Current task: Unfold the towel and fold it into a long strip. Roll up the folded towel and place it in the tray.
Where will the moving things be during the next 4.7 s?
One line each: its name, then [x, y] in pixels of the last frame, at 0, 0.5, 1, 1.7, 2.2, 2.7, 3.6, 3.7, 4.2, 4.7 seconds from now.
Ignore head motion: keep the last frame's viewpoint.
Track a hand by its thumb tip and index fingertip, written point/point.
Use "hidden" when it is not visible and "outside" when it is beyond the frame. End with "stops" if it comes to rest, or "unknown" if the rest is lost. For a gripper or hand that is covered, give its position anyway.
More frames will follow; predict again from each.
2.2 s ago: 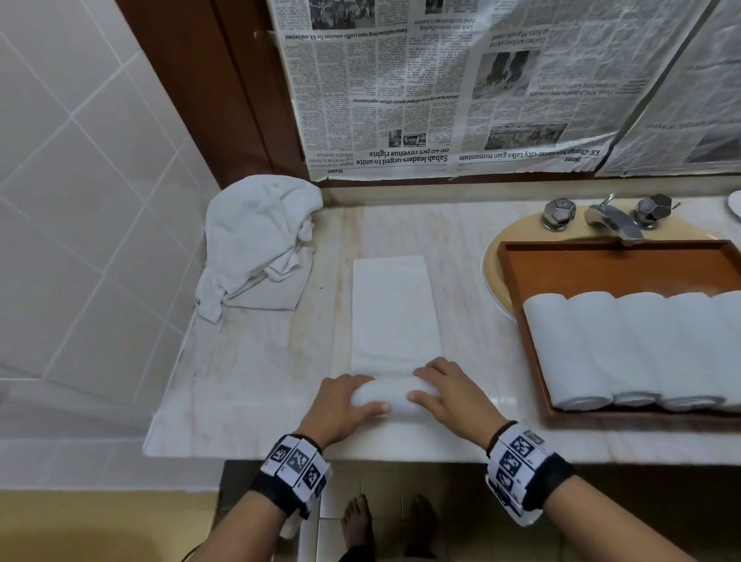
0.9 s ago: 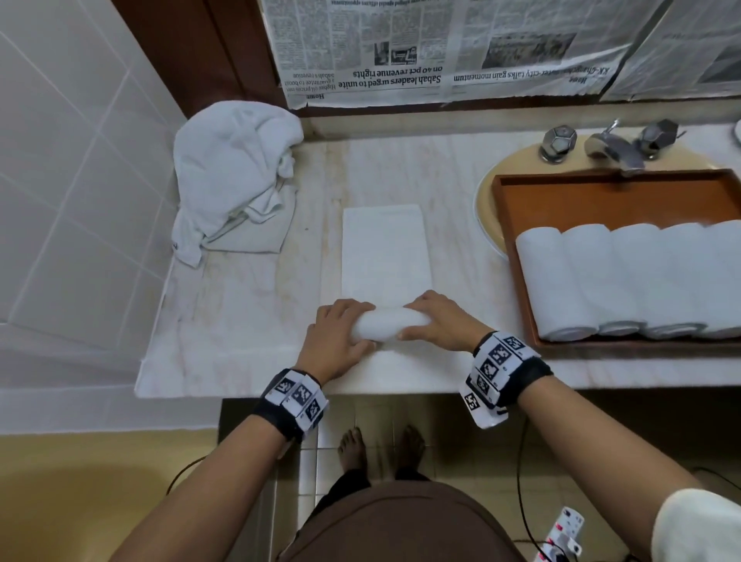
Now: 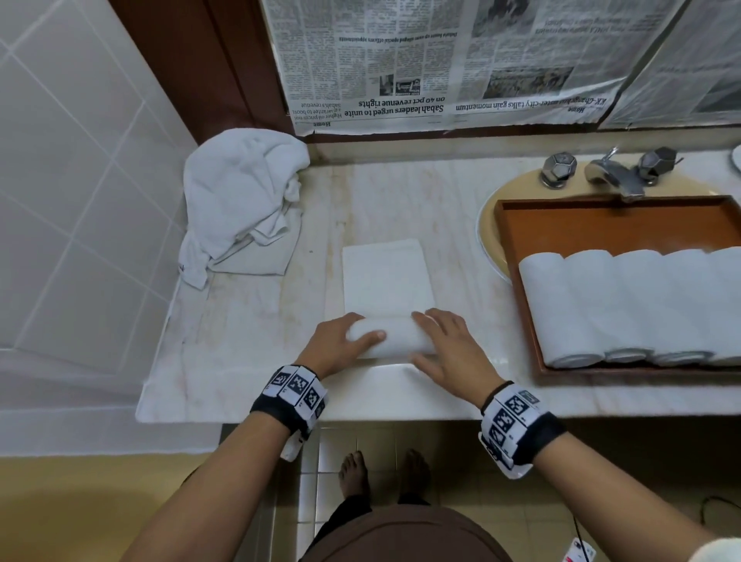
white hand towel: [389, 317] [393, 335] [396, 331] [392, 331] [390, 340] [394, 350] [400, 364] [408, 359] [526, 273] [565, 238]
left hand: [382, 330]/[369, 325] [385, 365]/[375, 325] [397, 367]/[383, 326] [399, 353]/[380, 321] [396, 343]/[381, 325] [383, 376]/[372, 325] [383, 380]/[373, 361] [389, 374]/[382, 352] [529, 273]/[510, 255] [580, 228]/[562, 213]
right hand: [415, 353]/[417, 314] [409, 347]/[413, 327] [411, 359]/[417, 331] [412, 355]/[407, 324] [417, 380]/[416, 326] [410, 364]/[413, 325] [412, 366]/[424, 349] [421, 361]/[432, 343] [568, 276]/[565, 251] [607, 230]/[602, 214]

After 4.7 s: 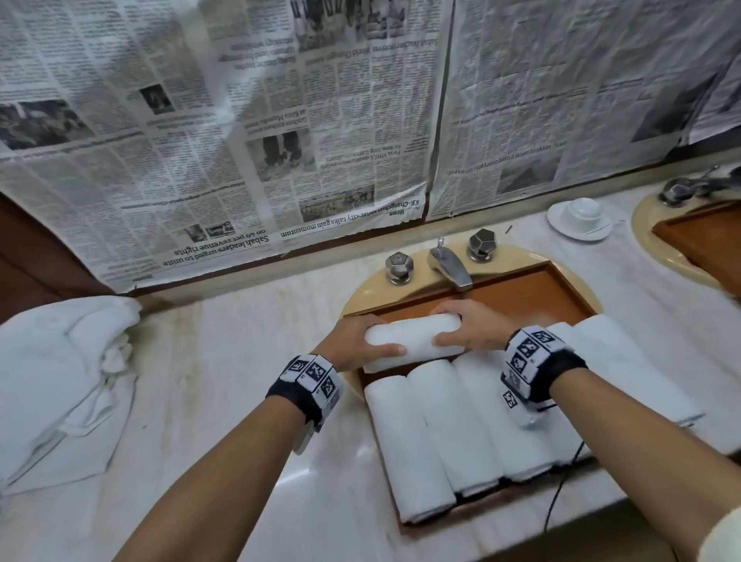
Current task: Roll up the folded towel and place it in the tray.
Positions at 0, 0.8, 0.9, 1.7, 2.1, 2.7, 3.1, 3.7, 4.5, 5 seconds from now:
white hand towel: [415, 341] [412, 349] [412, 349] [413, 349] [400, 354] [409, 351] stops
white hand towel: [56, 362] [56, 362] [56, 362] [56, 362] [56, 362] [56, 362] [56, 362] [54, 365] [45, 413] [63, 478]
left hand: [404, 348]/[392, 328] [402, 356]/[389, 347] [403, 356]/[388, 345] [401, 360]/[381, 334] [358, 376]/[338, 343] [146, 467]/[137, 425] [56, 482]/[41, 453] [4, 436]/outside outside/[28, 516] outside
right hand: [434, 340]/[430, 320] [431, 343]/[438, 342] [430, 342]/[440, 339] [428, 347]/[438, 310] [397, 369]/[406, 322] [189, 458]/[215, 396] [104, 466]/[132, 415] [84, 389]/[100, 366] [96, 424]/[87, 422] [92, 500]/[111, 510]

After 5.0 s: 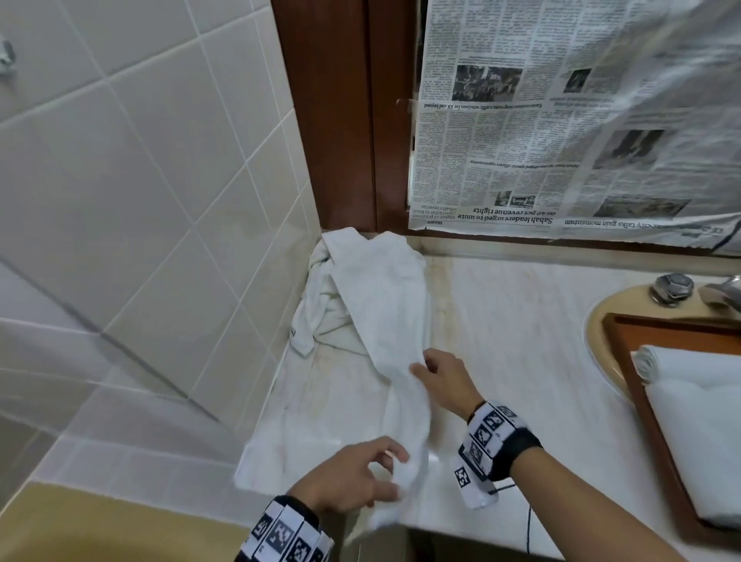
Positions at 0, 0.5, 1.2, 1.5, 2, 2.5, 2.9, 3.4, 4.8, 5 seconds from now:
white hand towel: [394, 342] [445, 439] [468, 453] [456, 441] [451, 438] [456, 474] [463, 481] outside outside outside
left hand: [403, 489]/[408, 461] [415, 462]/[428, 434] [434, 504]/[447, 496] [431, 409]/[420, 391] [420, 371]/[397, 355] [441, 398]/[426, 388] [448, 410]/[443, 415] [521, 492]/[513, 494] [414, 491]/[404, 469] [403, 455]/[395, 447]
right hand: [415, 366]/[432, 378] [501, 453]/[536, 475] [520, 442]/[530, 422] [487, 413]/[497, 394] [469, 381]/[475, 375] [453, 401]/[458, 373] [489, 473]/[488, 422] [563, 556]/[596, 551] [671, 531]/[673, 524] [699, 509]/[704, 517]

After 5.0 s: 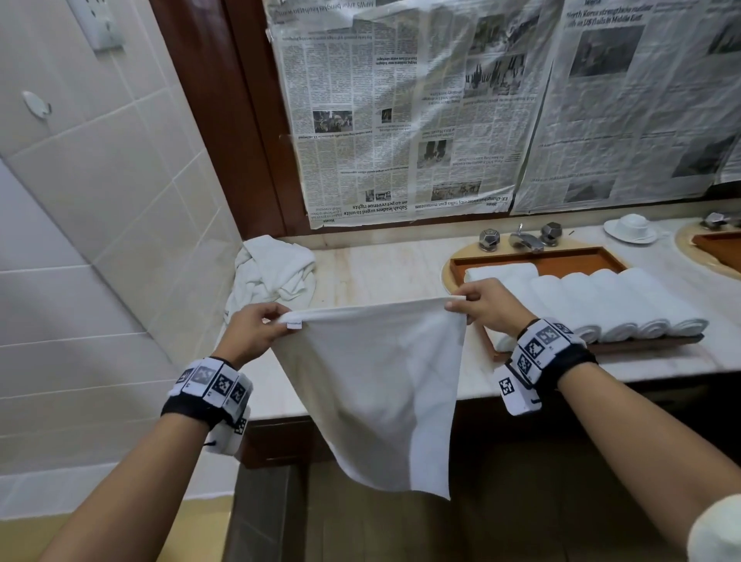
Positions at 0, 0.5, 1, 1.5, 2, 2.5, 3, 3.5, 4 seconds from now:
white hand towel: [380, 388] [374, 372] [370, 355] [382, 335] [384, 329] [383, 319] [382, 318] [382, 313] [382, 311]
left hand: [297, 326]/[292, 323] [291, 301]/[283, 301] [289, 273]/[287, 279] [310, 262]/[310, 268] [319, 258]/[319, 264] [328, 261]/[329, 266] [327, 261]/[325, 263] [368, 273]/[366, 267] [368, 278]/[360, 269]
right hand: [446, 307]/[450, 310] [448, 283]/[454, 286] [447, 260]/[446, 264] [440, 253]/[441, 254] [429, 248]/[429, 249] [422, 253]/[422, 253] [420, 250]/[419, 251] [383, 271]/[385, 265] [400, 275]/[402, 271]

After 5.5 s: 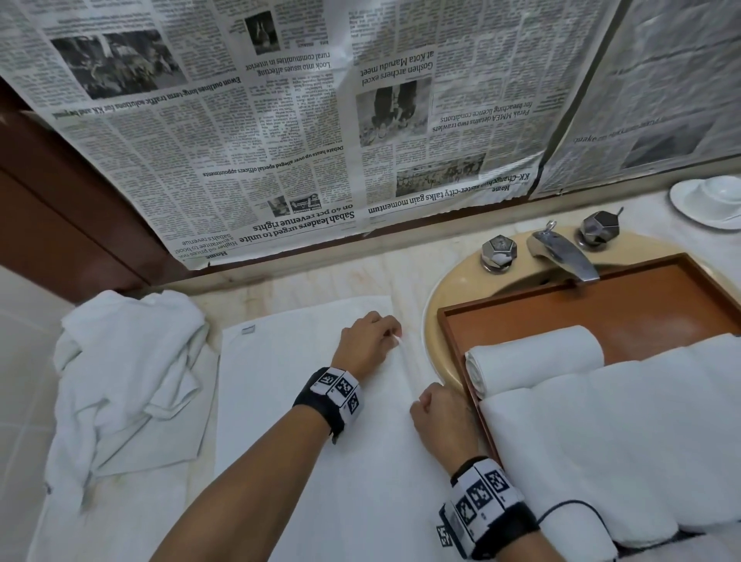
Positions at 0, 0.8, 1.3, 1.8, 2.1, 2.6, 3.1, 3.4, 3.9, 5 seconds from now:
white hand towel: [342, 452] [320, 462] [280, 463] [284, 443] [291, 449] [295, 450] [288, 472] [302, 473] [328, 426] [308, 486]
left hand: [392, 338]/[398, 336] [363, 324]/[368, 320] [244, 378]/[248, 373] [238, 385]/[238, 372] [252, 362]/[253, 338] [256, 369]/[249, 341] [243, 426]/[250, 387] [263, 440]/[262, 401] [289, 362]/[281, 336] [274, 436]/[280, 433]
right hand: [422, 400]/[423, 408] [379, 409]/[381, 413] [256, 439]/[251, 440] [244, 484]/[247, 491] [286, 368]/[296, 349] [305, 361]/[310, 333] [318, 414]/[325, 378] [331, 443]/[333, 412] [344, 354]/[338, 328] [348, 514]/[349, 512]

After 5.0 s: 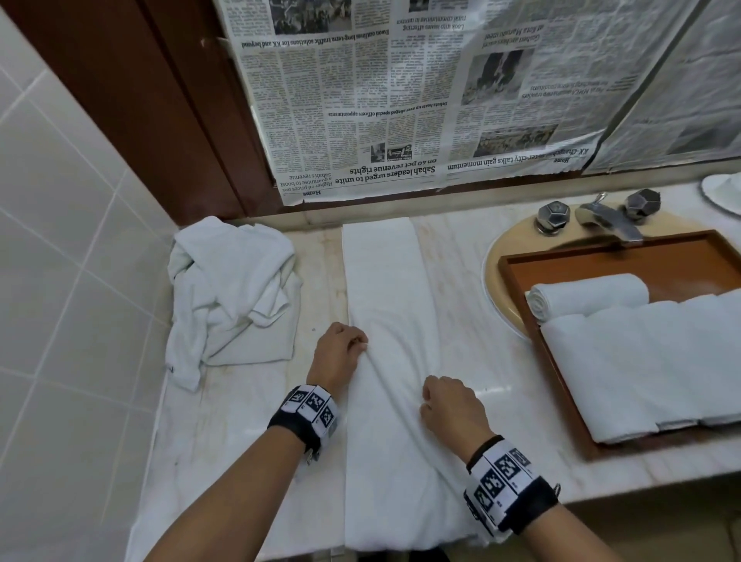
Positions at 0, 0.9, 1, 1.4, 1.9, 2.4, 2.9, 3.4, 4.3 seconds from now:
white hand towel: [394, 382] [393, 385] [392, 384] [393, 383] [392, 381] [397, 383] [401, 376] [399, 369] [410, 366]
left hand: [361, 344]/[365, 343] [357, 348]/[355, 343] [351, 348]/[353, 343] [375, 347]/[373, 319] [379, 364]/[377, 336] [379, 369]/[373, 338] [385, 355]/[372, 327] [362, 339]/[345, 314] [378, 317]/[367, 294]
right hand: [432, 401]/[431, 401] [352, 441]/[358, 437] [352, 447]/[359, 453] [385, 347]/[384, 325] [398, 370]/[395, 343] [411, 380]/[409, 351] [416, 354]/[414, 323] [434, 326]/[432, 301] [414, 309]/[418, 284]

